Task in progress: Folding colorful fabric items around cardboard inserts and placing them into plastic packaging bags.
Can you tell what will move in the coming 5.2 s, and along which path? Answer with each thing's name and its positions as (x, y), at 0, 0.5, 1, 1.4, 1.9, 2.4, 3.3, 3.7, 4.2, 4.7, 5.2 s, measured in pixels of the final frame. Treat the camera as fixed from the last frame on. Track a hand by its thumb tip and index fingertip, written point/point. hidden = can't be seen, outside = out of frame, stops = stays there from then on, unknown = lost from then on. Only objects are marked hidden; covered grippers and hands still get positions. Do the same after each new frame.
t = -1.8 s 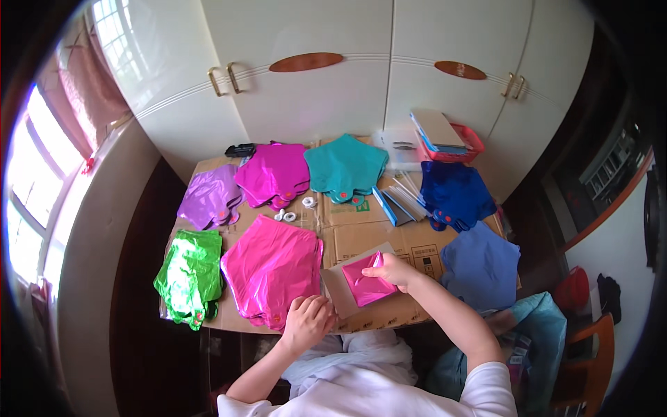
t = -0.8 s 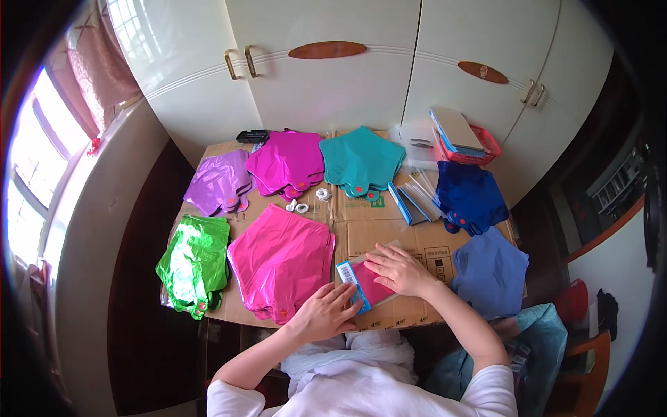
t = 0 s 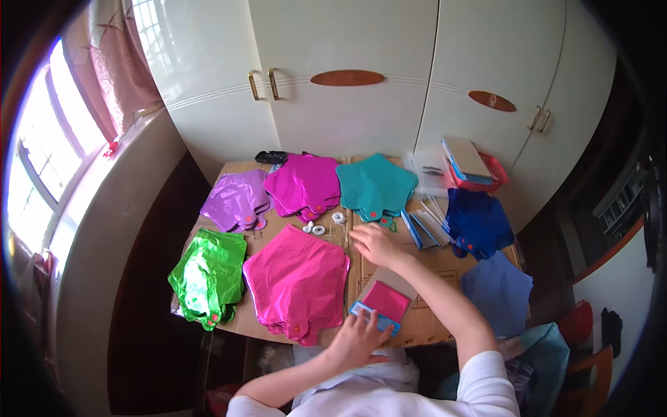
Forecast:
folded pink foil balloon: (386, 302) (386, 302) (385, 302) (384, 302) (385, 303) (382, 308) (381, 310) (381, 310) (381, 315) stops
small white ribbon coil: (339, 218) (352, 229) (389, 275) hidden hidden hidden hidden hidden hidden hidden hidden
left hand: (385, 357)/(392, 325) (388, 356)/(396, 323) (383, 354)/(397, 324) (383, 353)/(396, 324) (380, 353)/(395, 326) (379, 352)/(395, 326) (379, 348)/(396, 325) (378, 350)/(396, 325) (354, 325)/(351, 318) (362, 321)/(355, 313) (364, 315)/(356, 312)
right hand: (352, 247)/(351, 232) (356, 232)/(358, 232) (397, 286)/(397, 262) (391, 290)/(385, 286) (375, 283)/(375, 276) (370, 305)/(366, 300) (361, 305)/(366, 298) stops

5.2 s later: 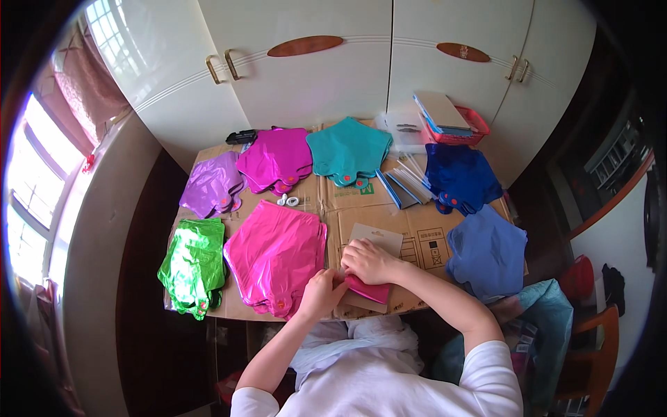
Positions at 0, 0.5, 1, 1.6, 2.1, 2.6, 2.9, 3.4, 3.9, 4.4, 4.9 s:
folded pink foil balloon: (368, 285) (368, 287) (367, 275) (373, 295) (375, 295) (375, 295) (376, 296) (377, 298) (380, 298) stops
left hand: (348, 283)/(341, 281) (347, 289)/(340, 283) (348, 287)/(342, 279) (346, 299)/(356, 286) (356, 292)/(355, 279) (358, 290)/(347, 276) (360, 288)/(349, 275) (359, 282)/(353, 271) (360, 283)/(356, 279) (358, 286)/(359, 283) (355, 299)/(357, 293)
right hand: (347, 272)/(349, 266) (354, 277)/(353, 262) (372, 268)/(369, 258) (380, 317)/(377, 310) (386, 288)/(396, 272) (387, 280)/(397, 280) (390, 280)/(399, 269) (391, 280)/(396, 275) (397, 275)/(395, 272) (397, 276)/(392, 274) (395, 283)/(391, 278)

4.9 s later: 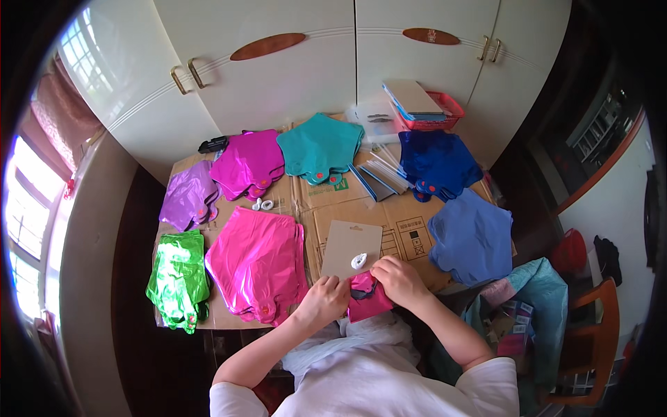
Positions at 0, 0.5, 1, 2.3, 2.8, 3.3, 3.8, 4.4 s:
folded pink foil balloon: (368, 296) (363, 299) (360, 301) (349, 268) (352, 267) (354, 266) (356, 274) (349, 273)
left hand: (341, 297)/(341, 292) (338, 300)/(344, 283) (339, 311)/(341, 288) (349, 307)/(350, 290) (362, 322)/(364, 292) (362, 325)/(364, 294) (362, 323)/(368, 291) (361, 324)/(370, 294)
right hand: (379, 278)/(374, 273) (374, 298)/(366, 280) (375, 309)/(362, 291) (356, 270)/(357, 266) (360, 271)/(361, 258) (358, 273)/(356, 257) (336, 260)/(324, 236) (345, 276)/(332, 265)

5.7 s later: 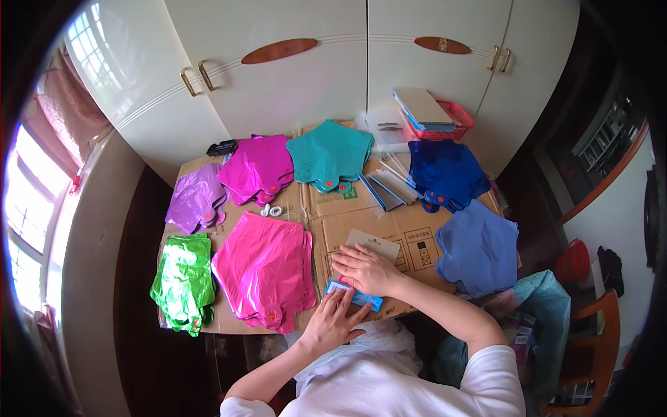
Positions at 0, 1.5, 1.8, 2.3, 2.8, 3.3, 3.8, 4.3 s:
folded pink foil balloon: (349, 279) (362, 279) (365, 276) (357, 270) (338, 290) (322, 288) (339, 305) (347, 300)
cardboard insert with blue flap: (363, 270) (362, 271) (365, 269) (359, 263) (340, 283) (325, 283) (340, 296) (345, 296)
clear plastic packaging bag: hidden (385, 127) (386, 119) (409, 187) (401, 230) (390, 234) (385, 233) (368, 249)
left hand: (363, 328)/(370, 306) (360, 314)/(365, 296) (364, 305)/(367, 296) (353, 300)/(360, 289) (336, 319)/(336, 312) (315, 317)/(318, 308) (330, 333)/(338, 326) (339, 326)/(347, 320)
right hand: (345, 281)/(336, 263) (388, 145)/(390, 147) (394, 113)/(392, 113) (410, 229)/(408, 220) (385, 261)/(382, 254) (376, 269)/(378, 268) (360, 259)/(360, 255) (351, 272)/(352, 273)

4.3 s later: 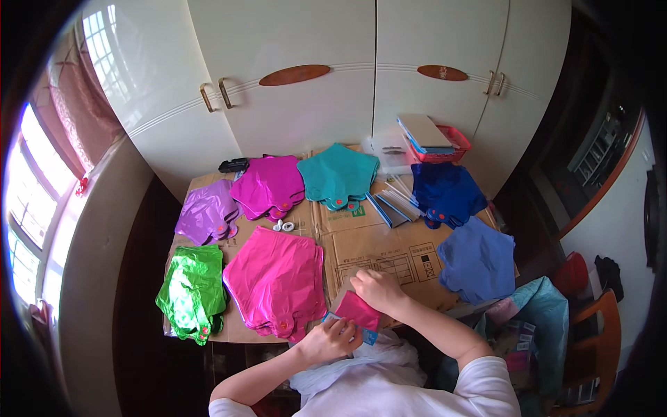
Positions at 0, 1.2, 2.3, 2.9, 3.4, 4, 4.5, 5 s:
folded pink foil balloon: (356, 311) (359, 302) (360, 288) (359, 277) (362, 276) (356, 281) (354, 278) (351, 282)
cardboard insert with blue flap: (354, 306) (358, 295) (361, 281) (360, 269) (362, 266) (356, 270) (353, 268) (348, 272)
clear plastic packaging bag: (375, 263) (376, 260) (364, 263) (361, 259) (361, 261) (356, 267) (352, 265) (347, 269)
left hand: (348, 336)/(356, 330) (355, 329)/(362, 322) (357, 317)/(362, 307) (355, 310)/(362, 296) (336, 303)/(324, 290) (330, 299)/(334, 299) (331, 301)/(332, 305) (335, 303)/(337, 299)
right hand: (359, 284)/(360, 285) (375, 287)/(377, 287) (392, 273)/(404, 253) (371, 298)/(364, 292) (379, 294)/(370, 293) (372, 299)/(369, 295) stops

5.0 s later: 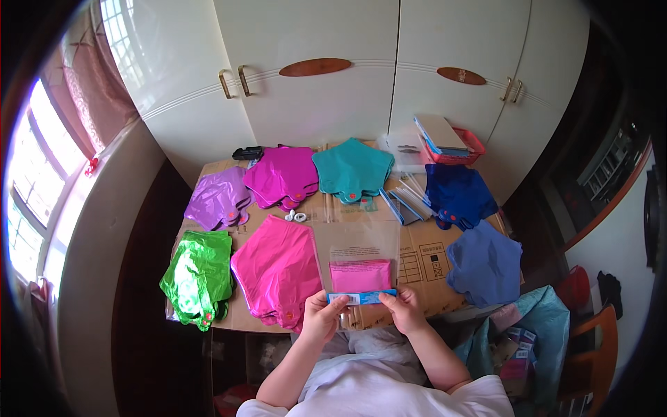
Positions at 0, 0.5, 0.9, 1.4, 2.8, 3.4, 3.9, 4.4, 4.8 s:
folded pink foil balloon: (361, 276) (356, 275) (356, 273) (365, 271) (345, 270) (338, 268) (340, 267) (345, 274) (346, 280)
cardboard insert with blue flap: (359, 266) (353, 262) (354, 260) (361, 258) (339, 255) (333, 254) (335, 253) (344, 260) (347, 267)
clear plastic packaging bag: (357, 263) (353, 261) (354, 259) (361, 257) (339, 254) (333, 253) (335, 253) (344, 260) (347, 266)
left hand: (343, 296)/(346, 292) (339, 295)/(341, 290) (340, 293)/(341, 291) (347, 296)/(349, 293) (332, 297)/(332, 289) (323, 294)/(326, 291) (325, 293)/(328, 294) (335, 300)/(327, 292) (341, 302)/(340, 295)
right hand: (381, 293)/(376, 291) (377, 294)/(374, 293) (377, 293)/(374, 291) (381, 280)/(398, 267) (373, 278)/(382, 261) (369, 288)/(365, 290) (368, 289)/(370, 294) (364, 299)/(369, 298) (358, 304)/(364, 300)

